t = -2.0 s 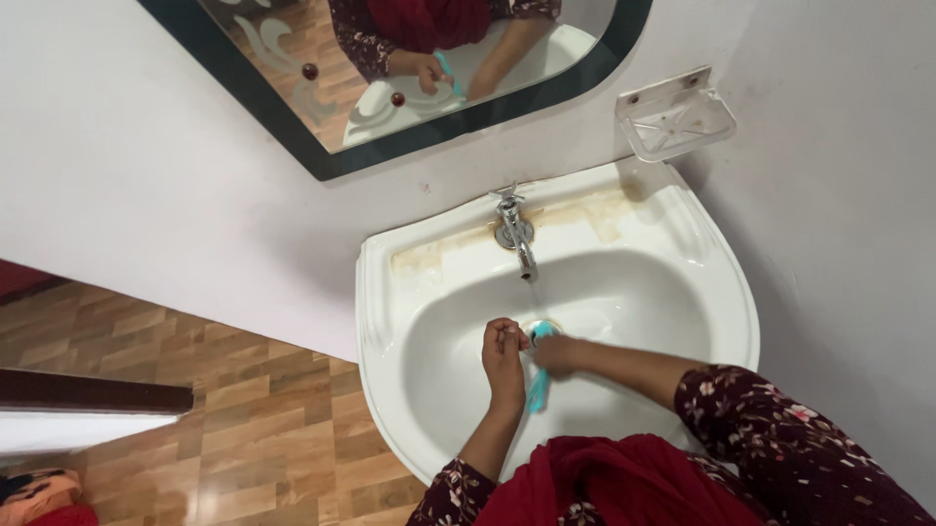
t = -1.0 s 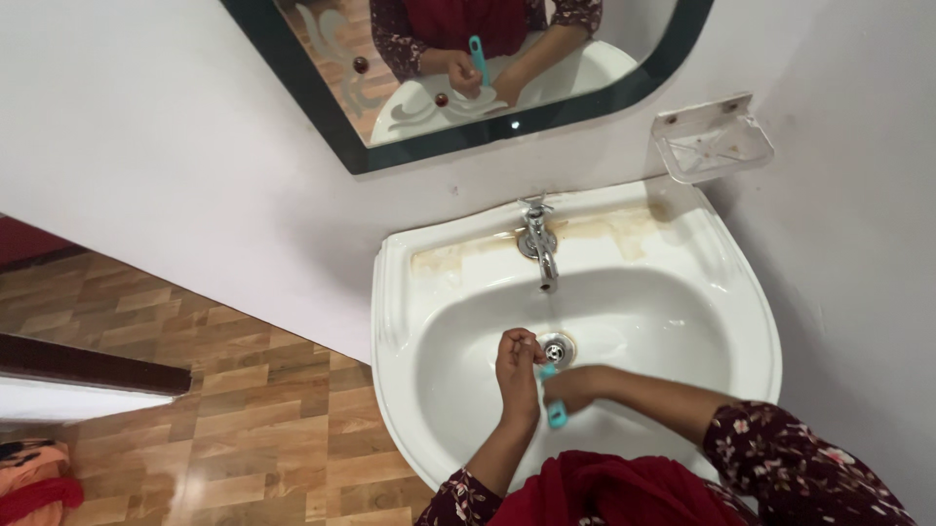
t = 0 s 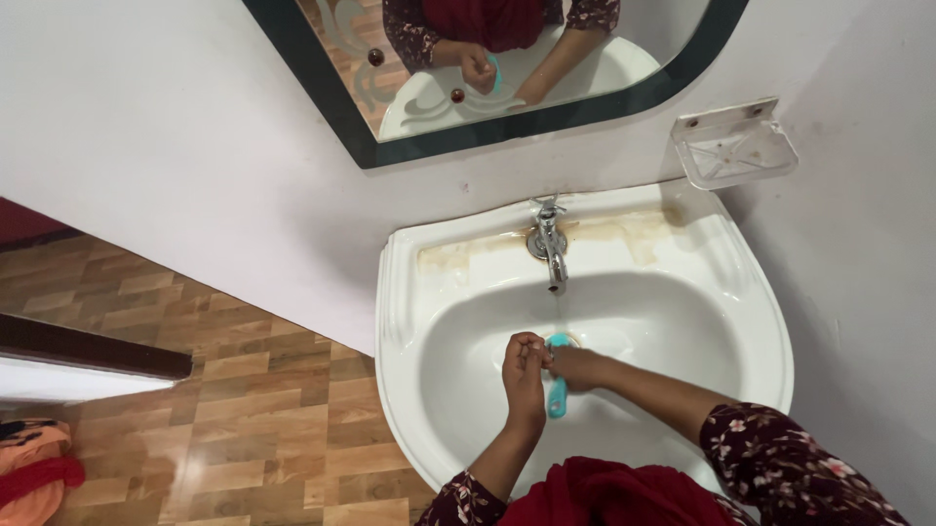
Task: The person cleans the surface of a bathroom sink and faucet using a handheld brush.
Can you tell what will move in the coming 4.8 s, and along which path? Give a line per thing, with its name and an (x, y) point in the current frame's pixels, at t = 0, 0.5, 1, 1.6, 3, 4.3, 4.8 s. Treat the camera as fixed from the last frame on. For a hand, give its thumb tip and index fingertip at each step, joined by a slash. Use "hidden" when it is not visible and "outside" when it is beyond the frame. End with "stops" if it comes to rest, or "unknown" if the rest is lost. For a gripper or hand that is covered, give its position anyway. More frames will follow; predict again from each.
turquoise scrub brush: (557, 376) (556, 387) (557, 422) (561, 376) (553, 429) stops
right hand: (558, 384)/(559, 382) (563, 397)/(567, 398) (560, 421)/(558, 418) (559, 388)/(561, 382) (560, 425)/(550, 418) (555, 431)/(552, 428) (545, 414)/(544, 411)

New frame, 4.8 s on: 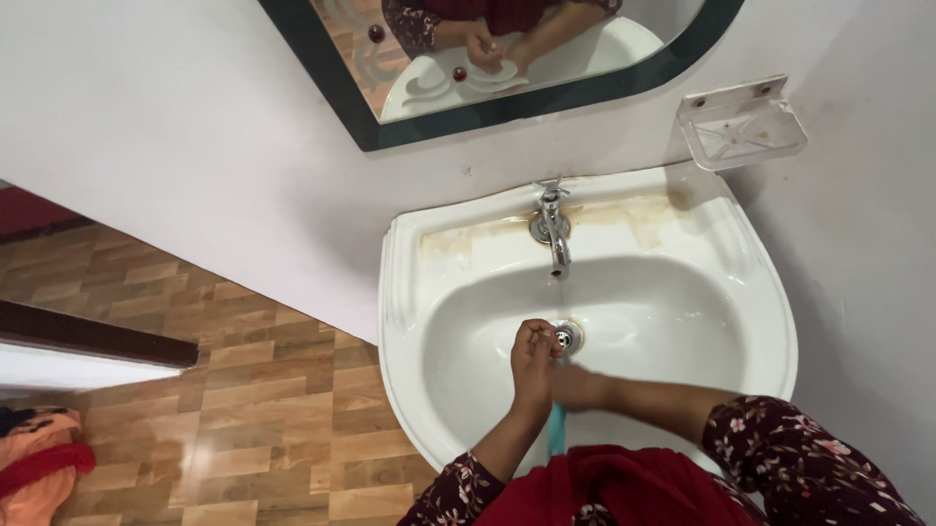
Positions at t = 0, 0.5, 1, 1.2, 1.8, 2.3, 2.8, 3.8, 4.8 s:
turquoise scrub brush: (557, 412) (557, 387) (566, 370) (558, 396) (555, 411) (572, 366) (546, 404) (550, 412) (548, 400)
right hand: (549, 395)/(548, 392) (550, 385)/(545, 381) (544, 359)/(546, 357) (548, 384)/(543, 378) (545, 392)/(548, 390) (579, 382)/(583, 382) (542, 383)/(547, 382) (543, 391)/(543, 386) (549, 390)/(553, 389)

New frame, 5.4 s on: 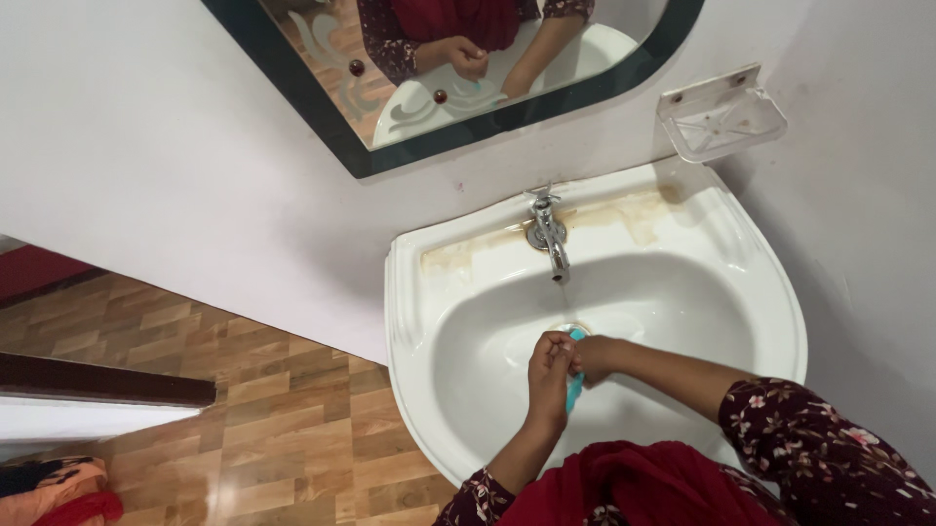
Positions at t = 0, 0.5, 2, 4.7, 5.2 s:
turquoise scrub brush: (575, 374) (575, 358) (572, 362) (614, 358) (616, 372)
left hand: (570, 344)/(574, 344) (612, 374)/(617, 370) (639, 401)/(637, 396) (597, 356)/(599, 349) (597, 361)/(600, 355)
right hand: (591, 384)/(588, 380) (596, 378)/(595, 371) (561, 361)/(568, 344) (569, 360)/(571, 357) (572, 374)/(563, 344)

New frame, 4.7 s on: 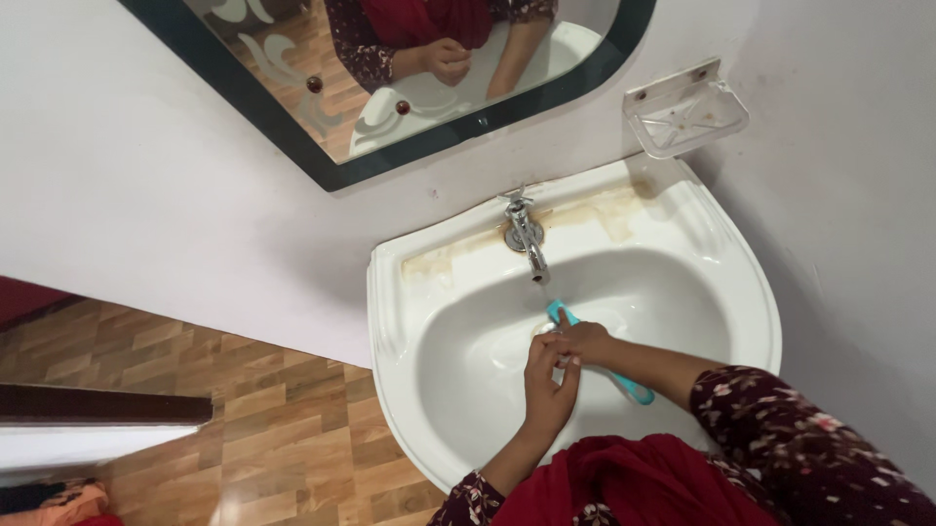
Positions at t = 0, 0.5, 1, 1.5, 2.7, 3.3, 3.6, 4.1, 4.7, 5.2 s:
turquoise scrub brush: (600, 355) (601, 369) (596, 425) (585, 429) (584, 420) (614, 408) (653, 387) (589, 419) (617, 397) (655, 353)
left hand: (574, 357)/(576, 350) (575, 362)/(577, 355) (574, 361)/(576, 353) (583, 371)/(586, 364) (593, 375)/(597, 359) (597, 386)/(603, 372) (597, 384)/(602, 372) (596, 383)/(602, 374) (589, 376)/(592, 364) (586, 373)/(590, 363)
right hand: (555, 359)/(557, 356) (558, 373)/(548, 344) (556, 415)/(542, 409) (550, 412)/(537, 401) (553, 412)/(540, 392) (557, 398)/(554, 389) (611, 378)/(602, 362) (554, 400)/(546, 384) (561, 389)/(551, 374) (611, 346)/(605, 319)

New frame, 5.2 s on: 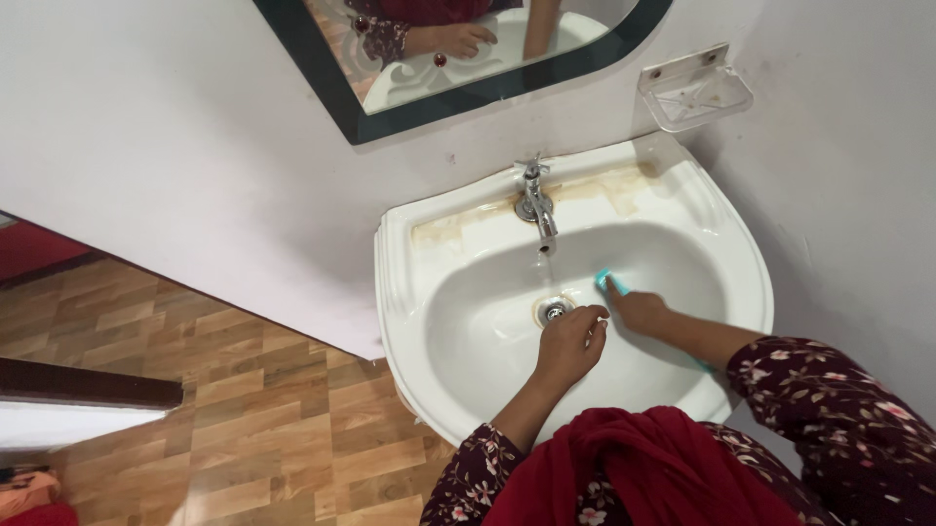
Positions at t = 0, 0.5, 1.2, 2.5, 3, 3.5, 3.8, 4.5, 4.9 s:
turquoise scrub brush: (654, 324) (634, 314) (652, 352) (627, 328) (621, 355) (606, 356) (601, 328) (597, 340) (597, 339)
left hand: (603, 324)/(606, 316) (608, 325)/(609, 316) (611, 328)/(614, 319) (618, 331)/(622, 323) (618, 336)/(621, 327) (615, 331)/(619, 326) (617, 334)/(620, 328) (623, 334)/(624, 327) (625, 342)/(627, 334)
right hand: (612, 318)/(605, 293) (599, 321)/(596, 315) (610, 349)/(606, 352) (581, 329)/(574, 320) (570, 352)/(562, 336) (562, 355)/(555, 333) (556, 325)/(558, 301) (558, 330)/(553, 311) (560, 334)/(546, 310)

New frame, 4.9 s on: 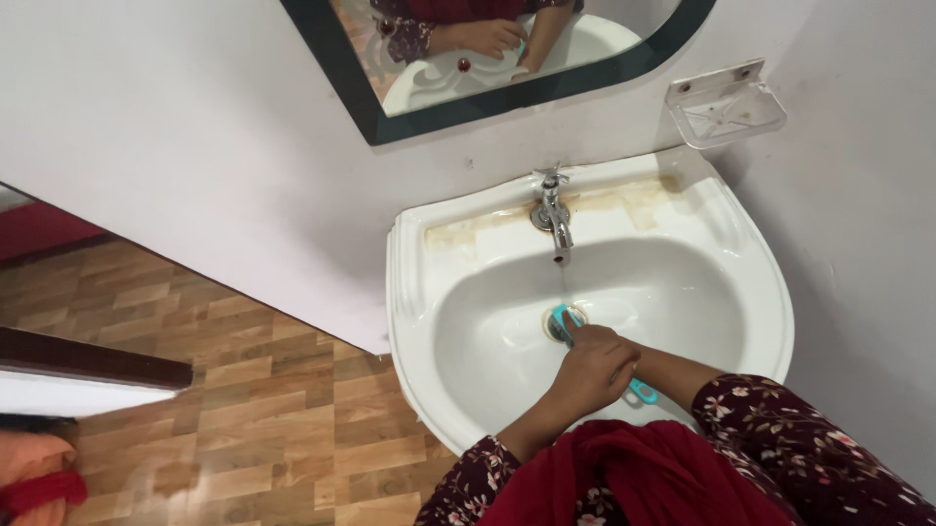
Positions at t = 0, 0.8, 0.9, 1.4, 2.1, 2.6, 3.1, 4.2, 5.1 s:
left hand: (634, 366)/(636, 357) (624, 355)/(628, 349) (624, 355)/(628, 347) (625, 355)/(627, 348) (626, 357)/(629, 350) (626, 355)/(629, 348) (617, 343)/(621, 337) (585, 319)/(578, 327) (589, 327)/(584, 322)
right hand: (566, 347)/(554, 322) (576, 351)/(562, 306) (580, 349)/(567, 302) (572, 348)/(550, 313) (572, 357)/(551, 318) (566, 354)/(547, 325) (554, 345)/(541, 317) (579, 366)/(570, 363) (593, 349)/(572, 334)

